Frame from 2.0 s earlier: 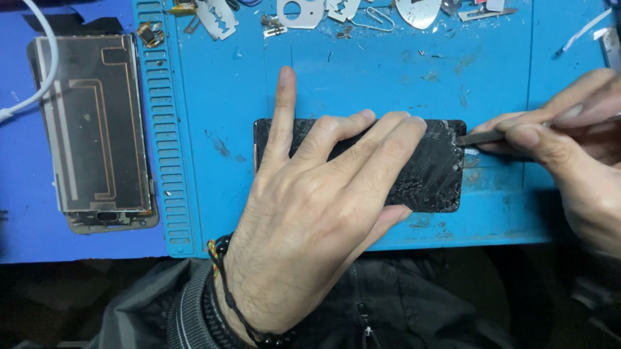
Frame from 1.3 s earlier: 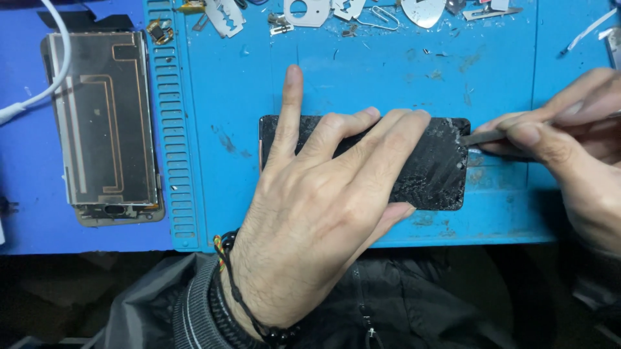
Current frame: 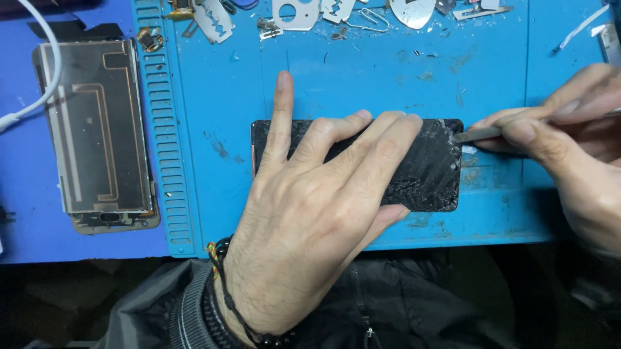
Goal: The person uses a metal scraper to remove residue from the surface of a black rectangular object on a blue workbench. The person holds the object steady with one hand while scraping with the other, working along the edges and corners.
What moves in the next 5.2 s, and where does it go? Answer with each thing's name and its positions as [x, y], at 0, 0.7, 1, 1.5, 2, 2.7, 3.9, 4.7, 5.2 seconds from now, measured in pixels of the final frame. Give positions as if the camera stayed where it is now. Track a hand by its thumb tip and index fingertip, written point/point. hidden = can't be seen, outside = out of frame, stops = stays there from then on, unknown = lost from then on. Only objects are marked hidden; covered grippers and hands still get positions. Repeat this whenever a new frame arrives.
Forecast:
right hand: [513, 127]/[488, 138] [508, 131]/[495, 130] [511, 130]/[492, 139] [511, 132]/[490, 141] [509, 130]/[488, 139] [525, 126]/[539, 117] [511, 128]/[497, 140] [515, 125]/[511, 131] [516, 126]/[503, 138]

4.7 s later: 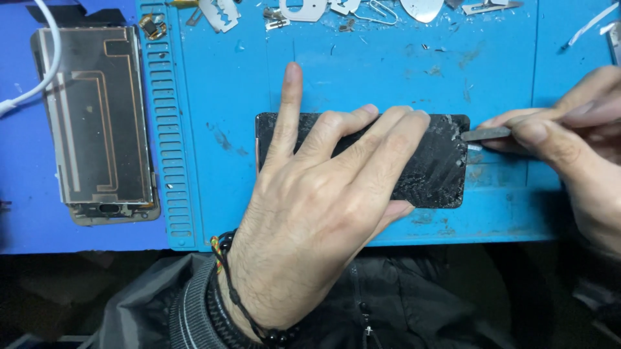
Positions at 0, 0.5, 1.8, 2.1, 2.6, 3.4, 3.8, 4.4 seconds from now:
metal scraper: [557, 122] [554, 122] [548, 130] [549, 129] [545, 127] [543, 130] [552, 125] [548, 132]
right hand: [521, 123]/[517, 129] [522, 124]/[508, 136] [516, 132]/[517, 142] [515, 127]/[509, 142] [520, 127]/[505, 141] [511, 129]/[501, 140] [516, 126]/[494, 132] [516, 131]/[502, 143]

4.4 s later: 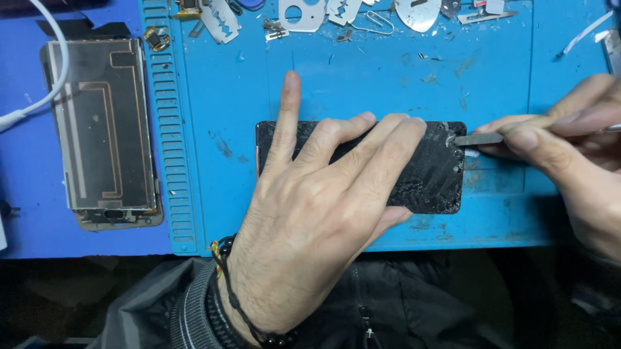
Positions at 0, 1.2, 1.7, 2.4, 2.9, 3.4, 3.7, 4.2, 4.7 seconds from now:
right hand: [519, 133]/[505, 145] [512, 130]/[505, 145] [515, 135]/[500, 143] [521, 142]/[506, 142] [522, 140]/[505, 139] [530, 135]/[531, 143] [528, 137]/[534, 139] [524, 145]/[549, 132] [512, 144]/[511, 148]

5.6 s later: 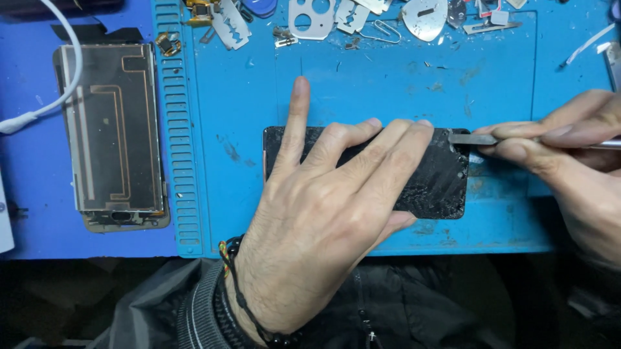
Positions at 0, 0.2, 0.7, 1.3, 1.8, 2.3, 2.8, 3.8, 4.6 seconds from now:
metal scraper: [548, 142] [554, 143] [555, 142] [555, 140] [558, 139] [550, 141] [551, 143] [559, 142] [596, 108]
left hand: [407, 229]/[425, 125] [407, 227]/[422, 126] [405, 229]/[422, 128] [407, 228]/[422, 127] [407, 226]/[421, 128] [402, 226]/[419, 125] [406, 226]/[420, 126] [404, 227]/[421, 128] [413, 225]/[428, 149]
right hand: [518, 146]/[532, 140] [516, 144]/[506, 146] [524, 140]/[546, 133] [522, 142]/[530, 136] [533, 144]/[556, 123] [518, 145]/[542, 138] [517, 147]/[510, 145] [527, 139]/[514, 148] [541, 126]/[610, 97]

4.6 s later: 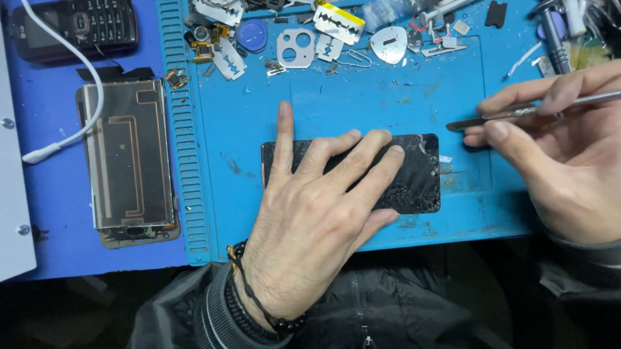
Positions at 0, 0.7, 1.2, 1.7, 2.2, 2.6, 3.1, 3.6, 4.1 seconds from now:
metal scraper: [534, 111] [520, 136] [521, 140] [521, 137] [516, 140] stops
left hand: [393, 219]/[398, 151] [383, 213]/[382, 157] [382, 213]/[383, 157] [381, 214]/[382, 161] [381, 215]/[380, 156] stops
right hand: [494, 128]/[543, 101] [480, 135]/[487, 140] [486, 139]/[485, 144] [489, 137]/[495, 142] [484, 140]/[492, 142] [484, 141]/[501, 142] [480, 139]/[493, 144] [478, 143]/[487, 147] [482, 139]/[499, 144]

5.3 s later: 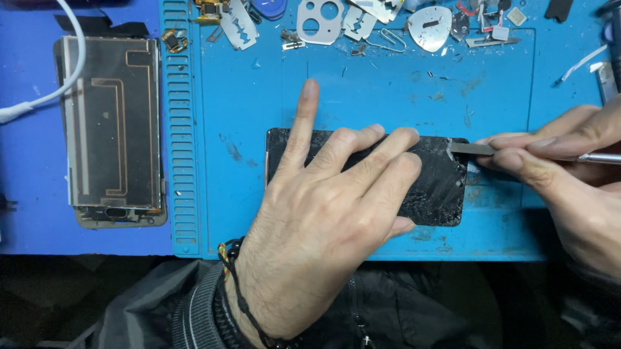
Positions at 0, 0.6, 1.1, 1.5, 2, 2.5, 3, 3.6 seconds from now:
metal scraper: [549, 155] [544, 157] [552, 147] [549, 145] [550, 139] [549, 138] [542, 142] [546, 144]
left hand: [406, 230]/[413, 168] [404, 225]/[418, 166] [402, 223]/[422, 162] [404, 205]/[421, 163] [402, 212]/[424, 159] [400, 214]/[423, 163] [401, 218]/[421, 165] [404, 224]/[416, 177]
right hand: [513, 156]/[542, 148] [509, 158]/[530, 152] [519, 144]/[519, 146] [529, 142]/[501, 150] [529, 132]/[513, 135] [520, 134]/[495, 145] [518, 140]/[512, 144] [513, 141]/[494, 147]

